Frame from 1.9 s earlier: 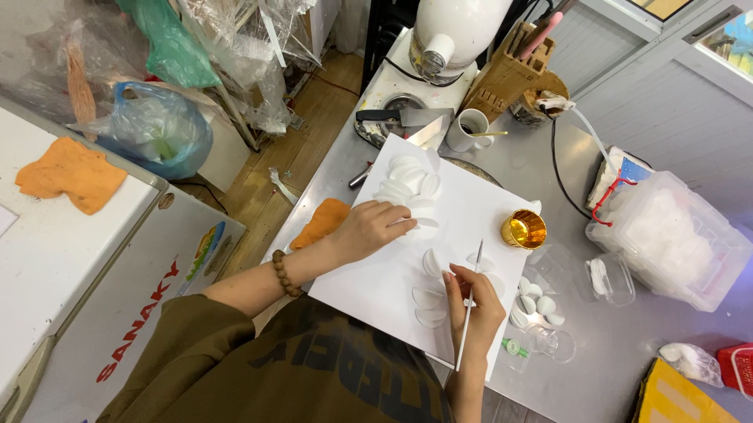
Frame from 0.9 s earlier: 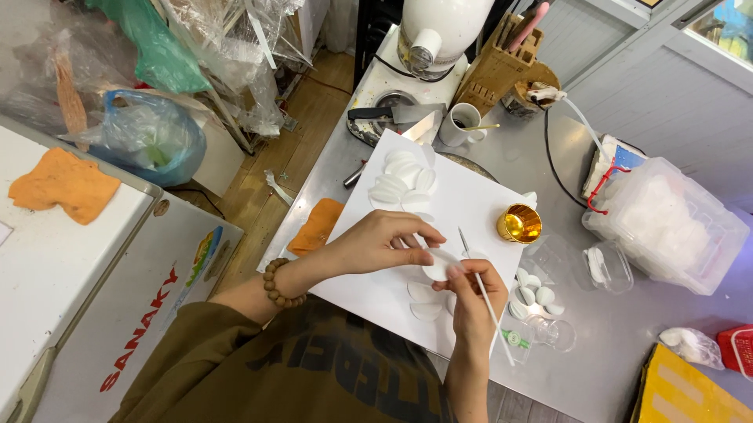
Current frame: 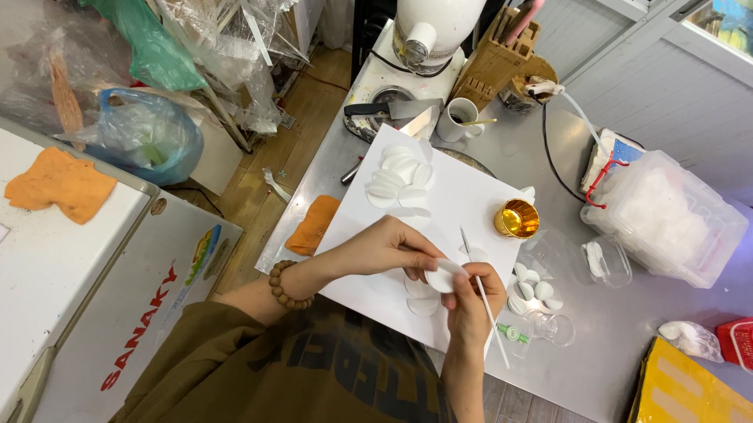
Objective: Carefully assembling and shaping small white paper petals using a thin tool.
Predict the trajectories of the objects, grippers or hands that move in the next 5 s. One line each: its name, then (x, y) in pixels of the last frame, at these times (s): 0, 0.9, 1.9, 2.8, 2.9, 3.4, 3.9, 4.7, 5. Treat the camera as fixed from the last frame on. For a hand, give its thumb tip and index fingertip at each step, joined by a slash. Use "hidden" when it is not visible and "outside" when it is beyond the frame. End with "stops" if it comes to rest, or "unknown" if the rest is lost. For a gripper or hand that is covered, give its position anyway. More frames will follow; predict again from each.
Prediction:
thin white-handled brush: (485, 298) (495, 310) (498, 310) (570, 334) (532, 341) (521, 347) (525, 340) (511, 294) (507, 292)
layered white paper petal stack: (444, 276) (450, 295) (442, 276) (432, 269) (435, 274) (439, 282) (440, 269) (434, 270) (431, 269)
left hand: (433, 264)/(442, 259) (433, 312)/(455, 283) (426, 286)/(441, 263) (418, 259)/(438, 254) (419, 264)/(441, 260) (424, 272)/(443, 270) (427, 263)/(446, 254) (423, 285)/(467, 232) (421, 283)/(464, 231)
right hand: (462, 274)/(461, 275) (466, 288)/(470, 280) (484, 273)/(481, 255) (531, 305)/(522, 291) (495, 328)/(495, 309) (473, 322)/(480, 303) (483, 288)/(491, 291) (482, 273)/(475, 267) (480, 272)/(472, 266)

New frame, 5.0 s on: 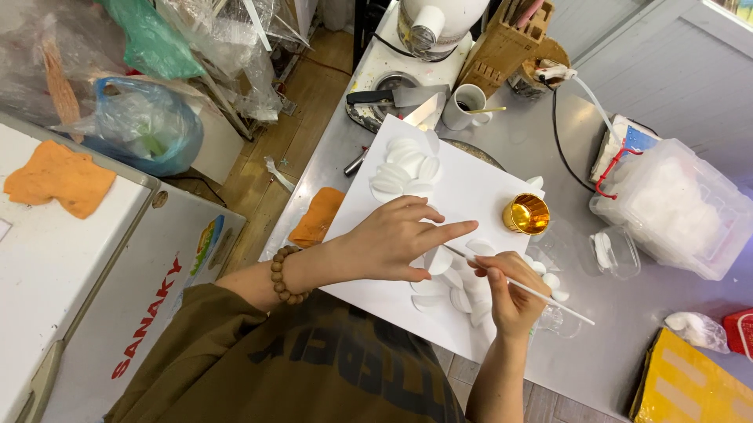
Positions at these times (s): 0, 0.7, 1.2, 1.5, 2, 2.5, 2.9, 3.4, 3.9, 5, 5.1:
thin white-handled brush: (518, 284) (512, 297) (497, 280) (504, 284) (479, 277) (476, 275) (476, 275) (472, 281) (467, 293) (467, 275) (471, 276)
layered white paper petal stack: (440, 261) (442, 257) (463, 270) (469, 264) (442, 246) (444, 243) (447, 243) (441, 251) (431, 273) (425, 249) (425, 258)
left hand: (428, 275)/(474, 222) (431, 274)/(473, 221) (449, 290)/(484, 228) (410, 213)/(402, 202) (429, 234)/(428, 232) (432, 240)/(433, 241) (436, 247)/(436, 247) (439, 250)/(443, 233) (425, 279)/(427, 254) (422, 250)/(420, 239) (424, 250)/(428, 244)
right hand: (490, 264)/(482, 257) (481, 276)/(473, 275) (474, 271)/(469, 268) (480, 269)/(480, 266) (449, 258)/(452, 253) (446, 254)/(450, 250) (446, 253)/(451, 249) (441, 260)/(449, 259) (437, 273)/(444, 273) (434, 262)/(438, 254) (438, 262)/(441, 258)

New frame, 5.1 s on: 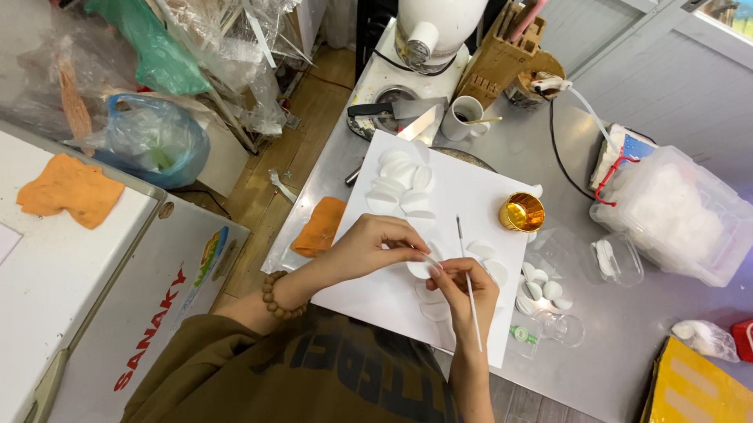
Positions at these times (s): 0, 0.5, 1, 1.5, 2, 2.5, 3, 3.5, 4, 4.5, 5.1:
thin white-handled brush: (468, 283) (462, 283) (473, 294) (475, 295) (563, 216) (549, 343) (532, 332) (553, 327) (453, 299) (443, 270) (488, 327)
layered white paper petal stack: (422, 266) (442, 302) (444, 294) (445, 291) (429, 266) (446, 269) (450, 276) (444, 276) (423, 242) (412, 239) (442, 289)
left hand: (420, 257)/(425, 251) (420, 306)/(422, 296) (433, 324)/(441, 288) (426, 309)/(437, 278) (406, 273)/(431, 242) (424, 271)/(437, 249) (427, 280)/(440, 261) (424, 279)/(438, 261) (401, 252)/(408, 225) (395, 244)/(399, 223) (417, 298)/(428, 268)
right hand: (435, 270)/(439, 266) (474, 295)/(454, 293) (453, 304)/(459, 272) (452, 302)/(458, 270) (540, 204)/(543, 209) (529, 351)/(501, 308) (508, 337)/(483, 296) (516, 309)/(501, 282) (430, 272)/(445, 256) (442, 275)/(441, 260) (459, 300)/(472, 327)

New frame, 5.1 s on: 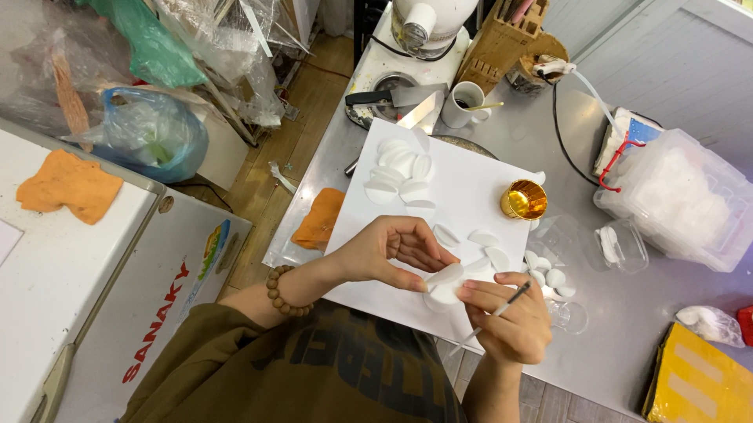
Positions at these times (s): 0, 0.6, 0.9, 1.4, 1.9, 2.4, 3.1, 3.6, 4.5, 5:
thin white-handled brush: (492, 317) (480, 313) (475, 306) (462, 295) (492, 306) (481, 314) (570, 309) (513, 317) (483, 295) (509, 289)
layered white paper petal stack: (445, 280) (445, 278) (445, 272) (443, 277) (447, 279) (445, 282) (439, 249) (440, 260) (448, 295) (480, 269)
left hand: (420, 289)/(430, 258) (421, 287)/(436, 267) (428, 279)/(439, 262) (437, 282)/(446, 265) (441, 272)/(435, 266) (436, 276)/(433, 263) (428, 239)/(448, 231) (430, 248)/(452, 240) (444, 287)/(451, 273) (425, 208)/(419, 204)
right hand: (463, 290)/(476, 317) (460, 284)/(476, 309) (459, 282)/(468, 296) (451, 281)/(455, 278) (448, 300)/(478, 275) (458, 279)/(457, 265) (554, 276)/(536, 260) (492, 297)/(490, 279) (457, 291)/(460, 284) (489, 274)/(493, 272)

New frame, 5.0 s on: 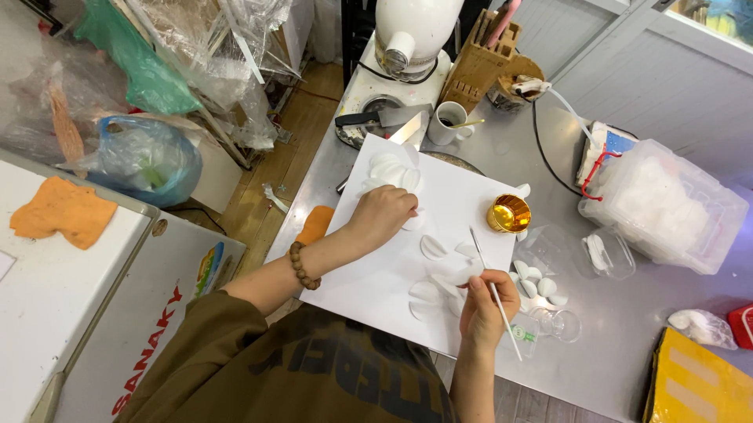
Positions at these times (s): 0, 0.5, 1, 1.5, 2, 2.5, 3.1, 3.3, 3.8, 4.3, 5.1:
thin white-handled brush: (495, 294) (470, 287) (469, 287) (466, 285) (459, 287) (467, 280) (472, 281) (471, 290) (473, 300) (600, 325) (493, 302)
layered white paper petal stack: (467, 275) (433, 252) (432, 246) (436, 244) (434, 246) (433, 262) (439, 267) (441, 275) (442, 278) (589, 288) (601, 298)
folded white paper petal: (433, 247) (433, 247) (433, 247) (433, 247) (433, 247) (433, 247) (433, 247) (433, 247) (433, 247) (433, 247) (452, 259)
left hand: (413, 216)/(406, 213) (420, 233)/(409, 238) (425, 240)/(412, 248) (429, 258)/(424, 251) (429, 255)/(440, 235) (428, 282)/(444, 249) (433, 292)/(452, 246) (423, 306)/(452, 259) (422, 313)/(451, 264) (412, 262)/(423, 230) (440, 256)/(442, 249)
right hand: (476, 279)/(480, 278) (445, 259)/(449, 256) (443, 257)/(447, 255) (444, 256)/(449, 252) (438, 262)/(443, 256) (442, 269)/(445, 263) (442, 285)/(458, 273) (452, 291)/(456, 286) (454, 293)/(460, 292) (596, 289)/(595, 295) (462, 283)/(472, 261)

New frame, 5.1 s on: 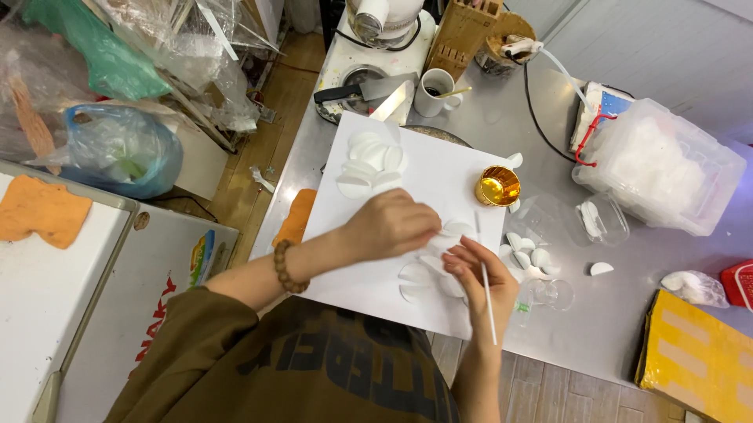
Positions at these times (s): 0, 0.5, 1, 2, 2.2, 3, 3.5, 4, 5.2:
thin white-handled brush: (486, 278) (475, 270) (463, 253) (447, 249) (447, 246) (479, 256) (469, 255) (464, 251) (468, 279)
folded white paper petal: (441, 239) (440, 243) (431, 228) (414, 230) (417, 225) (442, 229) (436, 245) (450, 251) (425, 267)
left hand: (429, 236)/(430, 229) (423, 274)/(436, 259) (382, 197)/(377, 187) (394, 205)/(394, 199) (403, 214)/(410, 207) (394, 198)/(389, 196) (419, 240)/(430, 230) (429, 270)/(436, 267) (407, 279)/(422, 255)
right hand: (453, 262)/(463, 239) (455, 258)/(454, 245) (433, 239)/(445, 226) (413, 234)/(428, 212) (421, 231)/(423, 218) (454, 237)/(458, 231) (441, 241)/(442, 236) (495, 270)/(458, 238) (414, 279)/(432, 266)

